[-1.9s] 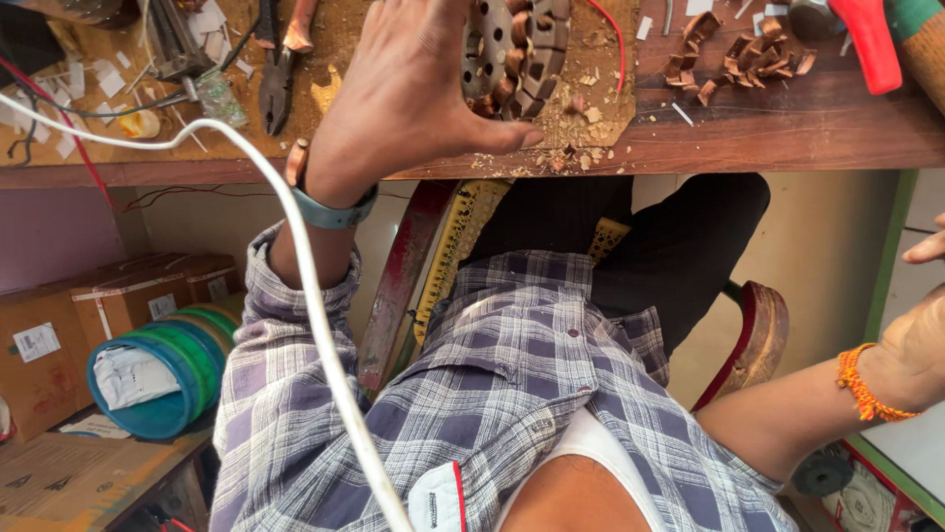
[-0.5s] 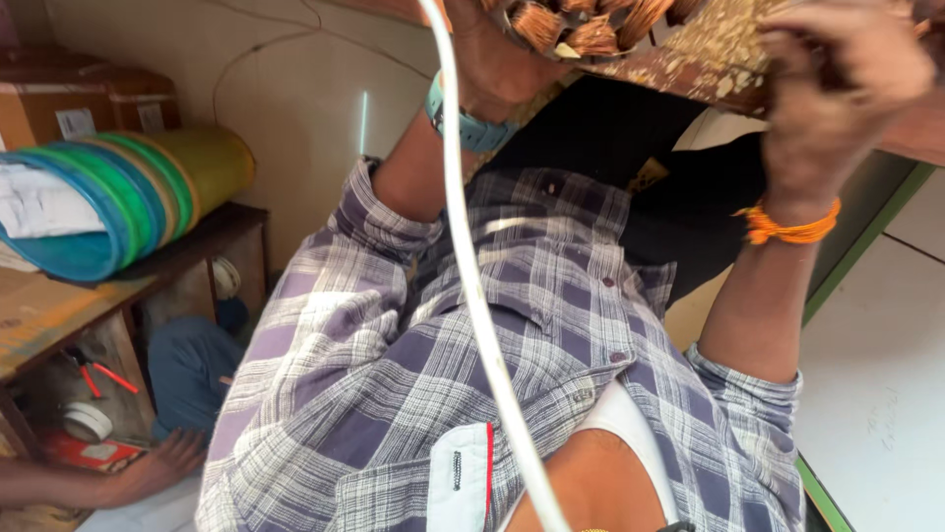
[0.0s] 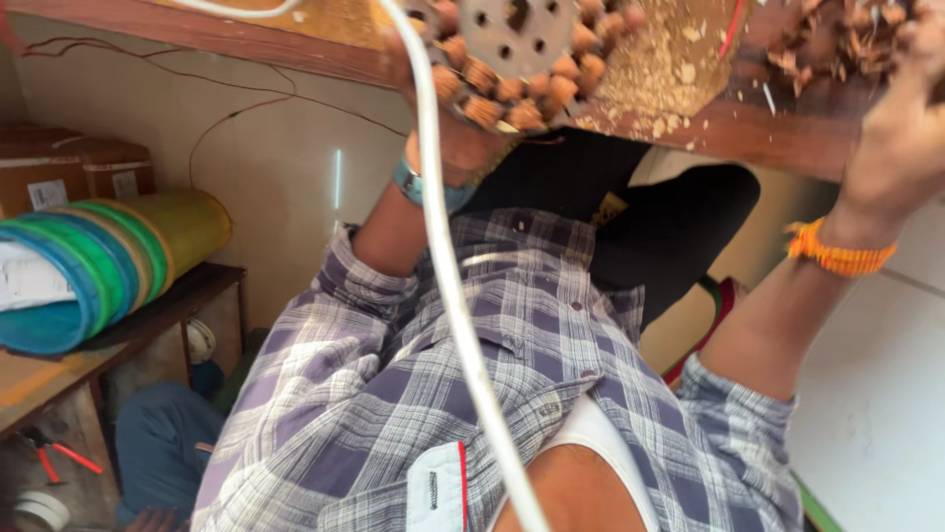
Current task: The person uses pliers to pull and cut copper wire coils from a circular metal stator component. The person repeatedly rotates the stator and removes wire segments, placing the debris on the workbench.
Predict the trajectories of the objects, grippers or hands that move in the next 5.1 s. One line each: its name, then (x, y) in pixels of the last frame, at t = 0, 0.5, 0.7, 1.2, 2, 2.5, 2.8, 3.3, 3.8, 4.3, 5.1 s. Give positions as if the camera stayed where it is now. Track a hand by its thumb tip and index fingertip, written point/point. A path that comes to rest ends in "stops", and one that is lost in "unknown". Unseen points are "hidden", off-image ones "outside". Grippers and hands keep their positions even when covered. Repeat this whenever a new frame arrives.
round metal stator with copper coils: (517, 33) (598, 70) (594, 57) (619, 41) (606, 38) (631, 4) (616, 21) outside outside (589, 10) (584, 40)
teal-handled needle-nose pliers: hidden outside outside outside outside outside outside (760, 187) (698, 180) (735, 198) (722, 215)
left hand: (443, 44)/(515, 31) (520, 149)/outside (512, 141)/outside (309, 49)/outside (538, 126)/(678, 20) (619, 104)/outside (606, 95)/outside (635, 121)/(659, 45) (642, 98)/(652, 57) (649, 78)/(679, 43) (680, 51)/(678, 36)
right hand: (920, 54)/(897, 37) (535, 216)/outside (526, 180)/outside (616, 139)/outside outside outside unknown

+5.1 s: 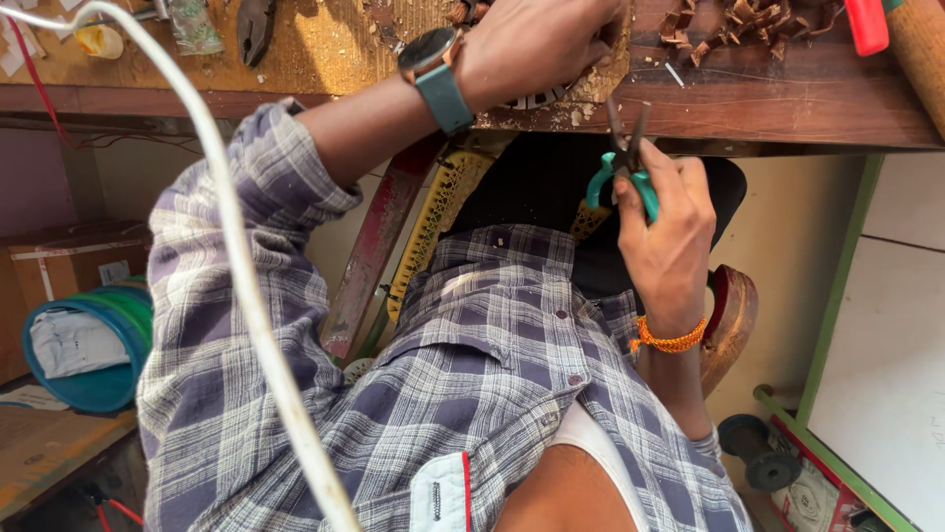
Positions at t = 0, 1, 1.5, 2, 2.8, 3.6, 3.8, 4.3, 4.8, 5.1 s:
round metal stator with copper coils: (524, 52) (535, 15) (546, 18) (557, 21) (542, 25) outside (532, 4) (536, 6) (535, 13) (525, 2)
teal-handled needle-nose pliers: (625, 166) (600, 191) outside (796, 243) (630, 163) (565, 92) (585, 86) (583, 90) (576, 69) (538, 64)
small copper coil segment: hidden hidden hidden hidden hidden hidden hidden hidden (563, 59) (551, 77)
left hand: (609, 45)/(604, 32) outside unknown
right hand: (621, 176)/(640, 138) (614, 223)/(628, 185) (779, 33)/outside (818, 288)/(890, 180) (641, 200)/(660, 125) (639, 171)/(632, 81) (646, 171)/(658, 75) (639, 171)/(640, 77) (652, 163)/(639, 62) (635, 155)/(598, 71)

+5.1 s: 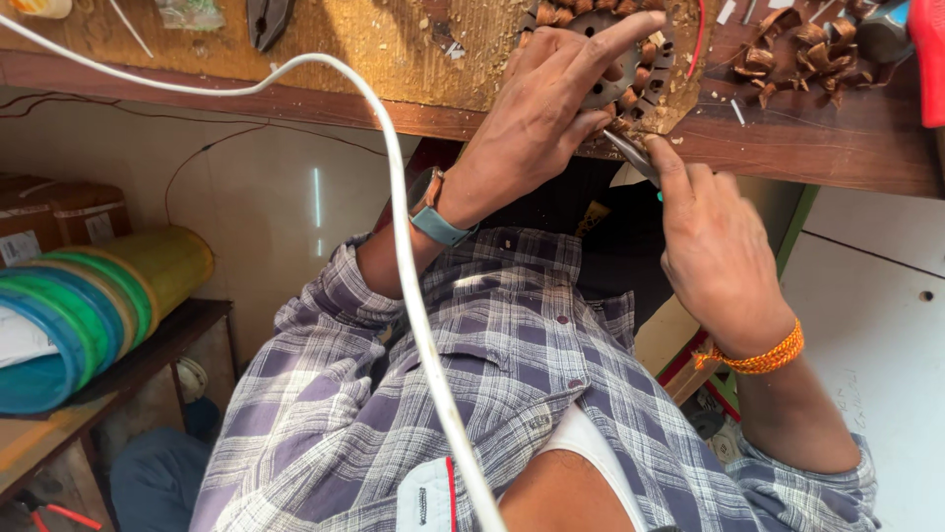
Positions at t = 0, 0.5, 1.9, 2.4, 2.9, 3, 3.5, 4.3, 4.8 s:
teal-handled needle-nose pliers: (647, 168) (653, 183) (703, 191) (880, 122) (861, 141) (867, 138) (644, 225) (625, 194) (626, 195)
small copper coil segment: (608, 127) (618, 130) (686, 124) (868, 34) hidden hidden hidden hidden hidden
left hand: (610, 116)/(643, 28) (621, 122)/(624, 17) (586, 132)/(639, 71) (596, 141)/(655, 63) (629, 103)/(646, 59) (629, 101)/(645, 56) (627, 75)/(622, 55) (599, 140)/(674, 60) (622, 133)/(652, 5)
right hand: (684, 218)/(662, 132) (661, 201)/(662, 166) (677, 212)/(673, 191) (859, 134)/(912, 86) (902, 145)/(876, 115) (921, 147)/(872, 123) (655, 245)/(655, 208) (630, 213)/(638, 167) (618, 207)/(638, 161)

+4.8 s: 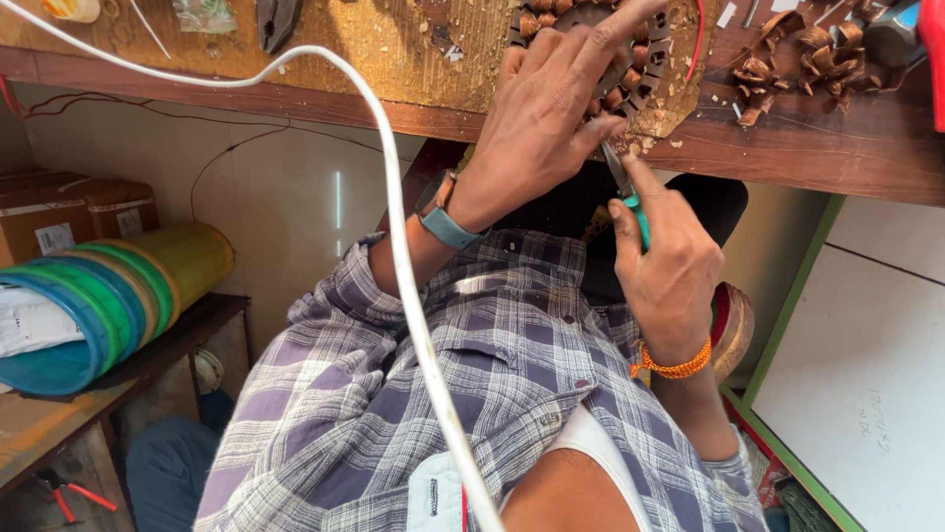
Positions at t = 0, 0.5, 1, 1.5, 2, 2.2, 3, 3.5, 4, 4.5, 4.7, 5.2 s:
round metal stator with copper coils: (594, 52) (583, 52) (599, 59) (597, 57) (591, 55) (585, 59) (600, 57) (589, 57) (593, 59) (587, 64) (591, 69) (593, 71)
teal-handled needle-nose pliers: (626, 192) (606, 195) (764, 191) (803, 177) (769, 156) (774, 162) (664, 198) (661, 199) (651, 202) (642, 202) (641, 198) (637, 185)
left hand: (623, 131)/(652, 1) (625, 151)/(638, 3) (561, 142)/(656, 52) (588, 157)/(644, 9) (616, 109)/outside (580, 149)/outside (565, 144)/(617, 48) (558, 150)/(612, 49) (562, 152)/(614, 50) (594, 126)/(620, 52) (592, 137)/(623, 62) (603, 144)/(635, 35)
right hand: (618, 204)/(639, 159) (589, 215)/(590, 204) (765, 217)/(725, 224) (830, 208)/(779, 131) (802, 190)/(770, 137) (818, 198)/(776, 164) (671, 228)/(680, 186) (677, 225)/(680, 182) (667, 226)/(672, 182) (643, 219)/(645, 173) (645, 218)/(647, 174) (635, 219)/(640, 173)

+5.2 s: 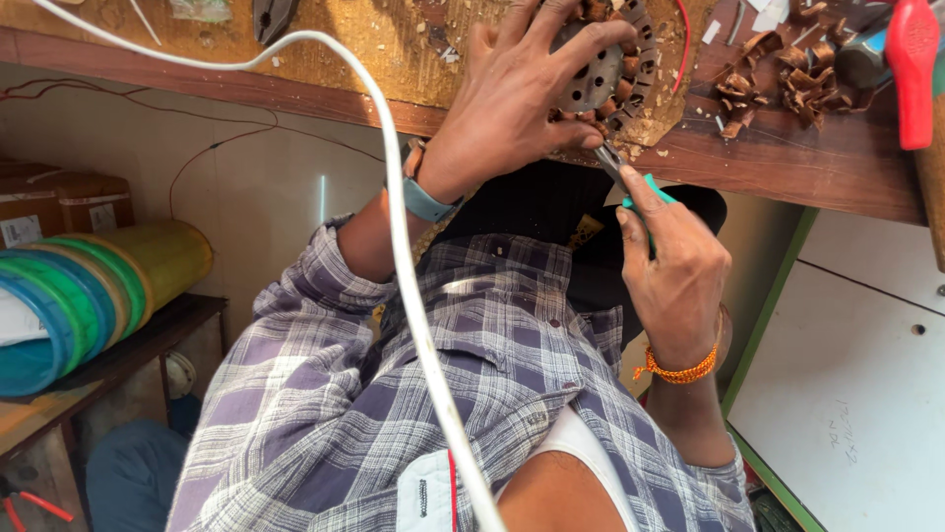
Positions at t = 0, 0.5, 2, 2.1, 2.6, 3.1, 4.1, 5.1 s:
teal-handled needle-nose pliers: (626, 180) (633, 187) (637, 193) (642, 197) (634, 197) (625, 197) (642, 202) (771, 152)
left hand: (595, 143)/(627, 36) (587, 167)/(600, 59) (561, 160)/(598, 67) (559, 160)/(597, 65) (563, 158)/(600, 64) (560, 160)/(599, 68) (557, 158)/(596, 61) (555, 156)/(590, 65)
right hand: (624, 213)/(630, 168) (631, 222)/(656, 180) (650, 246)/(654, 175) (655, 247)/(658, 174) (643, 238)/(637, 191) (636, 249)/(615, 213) (647, 236)/(632, 205) (770, 220)/(767, 159)

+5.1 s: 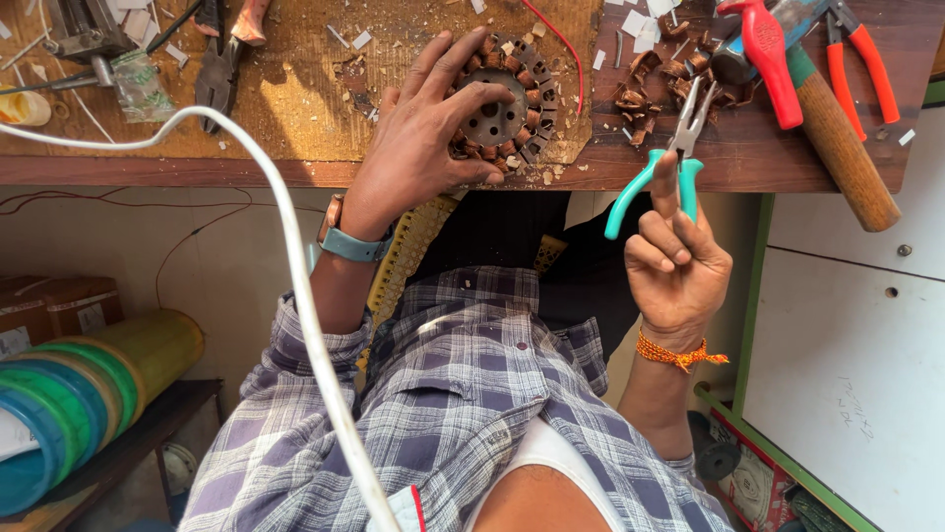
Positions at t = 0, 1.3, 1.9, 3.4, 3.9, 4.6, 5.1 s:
teal-handled needle-nose pliers: (675, 155) (564, 210) (550, 207) (563, 215) (638, 182) (704, 157) (557, 222)
small copper coil segment: hidden (523, 153) (516, 160) (529, 154) (657, 101) hidden hidden
left hand: (491, 189)/(502, 105) (510, 141)/(500, 115) (506, 147)/(500, 115) (512, 182)/(501, 112) (516, 177)/(504, 113) (497, 187)/(509, 97) (523, 183)/(521, 68)
right hand: (688, 216)/(675, 162) (580, 235)/(580, 197) (568, 234)/(565, 194) (572, 259)/(567, 209) (642, 227)/(604, 208) (667, 223)/(671, 163) (566, 243)/(576, 198)

